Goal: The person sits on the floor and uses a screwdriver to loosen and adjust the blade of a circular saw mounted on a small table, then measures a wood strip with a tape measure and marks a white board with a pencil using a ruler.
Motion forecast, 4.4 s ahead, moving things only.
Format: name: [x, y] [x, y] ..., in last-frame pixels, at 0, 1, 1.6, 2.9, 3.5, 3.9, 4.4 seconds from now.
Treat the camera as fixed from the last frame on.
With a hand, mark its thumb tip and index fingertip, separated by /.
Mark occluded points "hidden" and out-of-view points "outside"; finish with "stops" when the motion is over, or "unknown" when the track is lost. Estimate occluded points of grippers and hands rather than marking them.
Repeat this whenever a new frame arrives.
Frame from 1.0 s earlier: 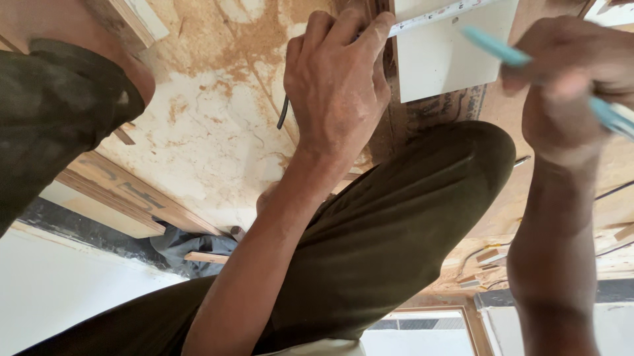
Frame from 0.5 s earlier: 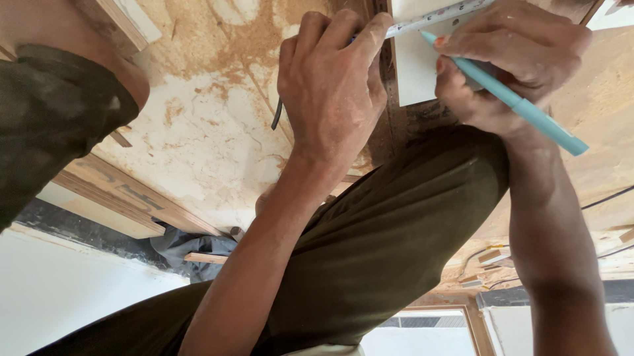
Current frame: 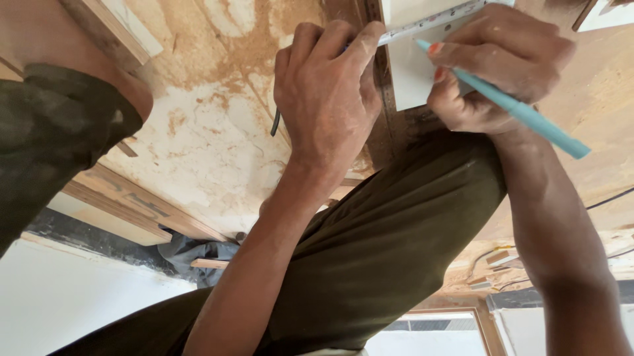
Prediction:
teal pen: [503, 100] [500, 96] [502, 97] [482, 60] [489, 65] [491, 65] [537, 65]
left hand: [360, 72]/[374, 23] [362, 71]/[374, 21] [363, 70]/[376, 20] [350, 75]/[372, 26] [364, 66]/[376, 29] [364, 67]/[375, 28] [353, 63]/[362, 28]
right hand: [435, 62]/[438, 49] [430, 60]/[435, 53] [433, 55]/[436, 53] [480, 23]/[459, 9] [466, 35]/[471, 2] [473, 31]/outside [508, 1]/[520, 6]

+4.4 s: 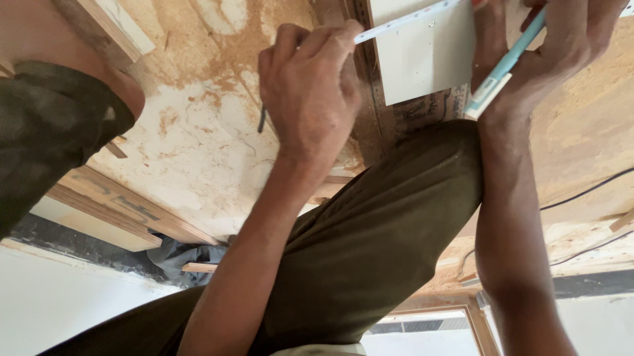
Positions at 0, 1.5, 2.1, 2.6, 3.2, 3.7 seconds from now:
teal pen: [513, 56] [511, 53] [508, 73] [512, 72] [506, 71] [506, 71]
tape measure with white blade: [365, 36] [375, 22] stops
left hand: [342, 58]/[350, 23] [344, 53]/[358, 9] stops
right hand: outside/[495, 2] [496, 2]/[500, 6] [456, 31]/[447, 27] [443, 40]/[447, 37] [452, 45]/[452, 38] [446, 47]/[443, 35]

